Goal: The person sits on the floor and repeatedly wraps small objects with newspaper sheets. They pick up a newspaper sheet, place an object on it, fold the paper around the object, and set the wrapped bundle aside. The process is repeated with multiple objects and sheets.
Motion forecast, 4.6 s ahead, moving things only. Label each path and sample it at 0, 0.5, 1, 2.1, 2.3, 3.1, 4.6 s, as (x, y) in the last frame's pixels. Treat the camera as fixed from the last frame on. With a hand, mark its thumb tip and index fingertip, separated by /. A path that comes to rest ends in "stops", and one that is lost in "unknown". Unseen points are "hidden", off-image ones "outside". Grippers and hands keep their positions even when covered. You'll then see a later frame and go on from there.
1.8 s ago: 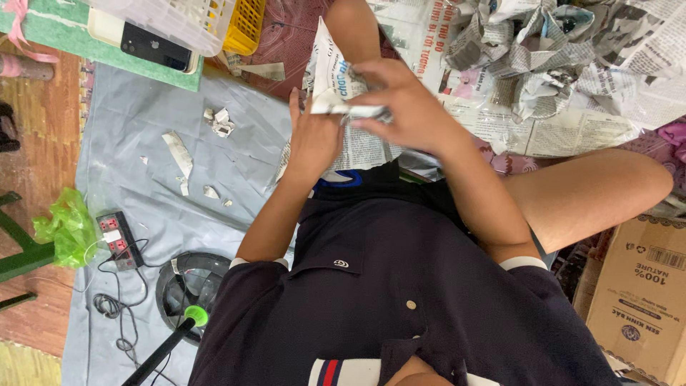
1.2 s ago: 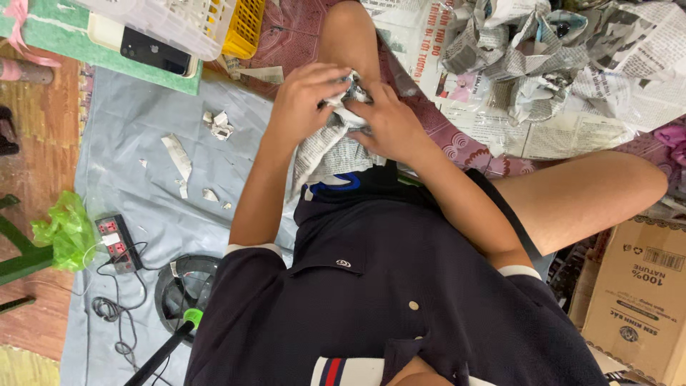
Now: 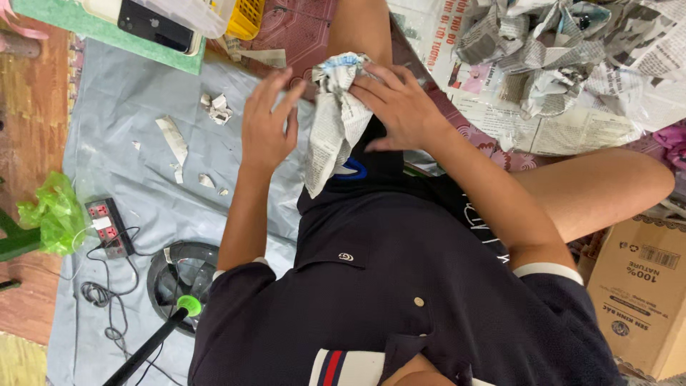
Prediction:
large newspaper sheet with blue headline: (337, 113) (344, 105) (351, 86) (352, 82) (380, 60) outside outside
left hand: (292, 110)/(302, 82) (334, 111)/(342, 95) (343, 98)/(354, 86) (345, 114)/(351, 105) (367, 96)/(370, 81) (443, 23)/outside (203, 13)/(192, 10)
right hand: (370, 149)/(351, 88) (362, 134)/(354, 89) (357, 128)/(355, 92) (369, 123)/(364, 98) (390, 132)/(397, 81) (403, 138)/(405, 108) (295, 148)/(283, 111)

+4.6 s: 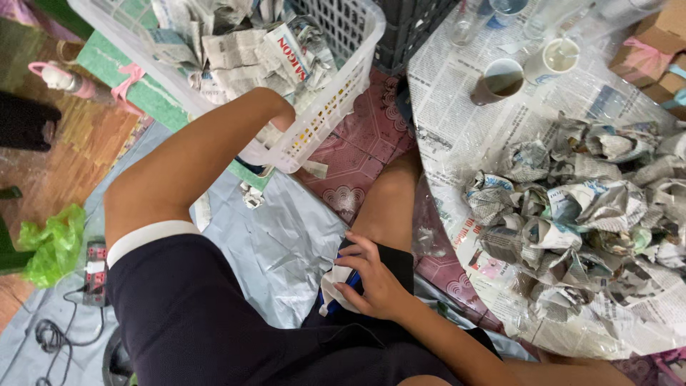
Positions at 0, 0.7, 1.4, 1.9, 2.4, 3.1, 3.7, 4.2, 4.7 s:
narrow newspaper strip with blue print: hidden (273, 72) (473, 306) (473, 286) (463, 298) (451, 262) (466, 282) (467, 280) (458, 278)
left hand: (291, 128)/(282, 121) (261, 89)/(255, 77) (478, 287)/(486, 266) (464, 281)/(482, 253) (455, 283)/(485, 289) (455, 239)/(459, 231) (472, 268)/(472, 262) (472, 268)/(474, 262) (469, 263)/(472, 256)
right hand: (336, 287)/(338, 260) (370, 289)/(380, 261) (477, 323)/(509, 286) (481, 292)/(483, 289) (482, 283)/(477, 287) (442, 299)/(441, 288) (530, 184)/(543, 160) unknown

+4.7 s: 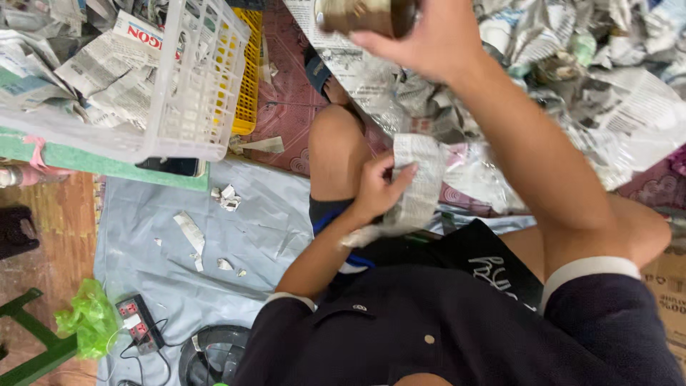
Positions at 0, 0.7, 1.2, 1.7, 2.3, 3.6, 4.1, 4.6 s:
narrow newspaper strip with blue print: (413, 188) (357, 231) (353, 241) (351, 246) (359, 236) (360, 220) (352, 213) (350, 207)
brown and white paper cup: hidden (377, 202) (376, 211) (374, 219) (386, 221) (374, 209) (382, 201) (378, 200)
left hand: (416, 168)/(418, 160) (363, 208)/(356, 192) (358, 209)/(352, 190) (360, 227)/(353, 201) (361, 222)/(353, 206) (368, 214)/(371, 182) (357, 202)/(370, 179) (357, 197)/(369, 177)

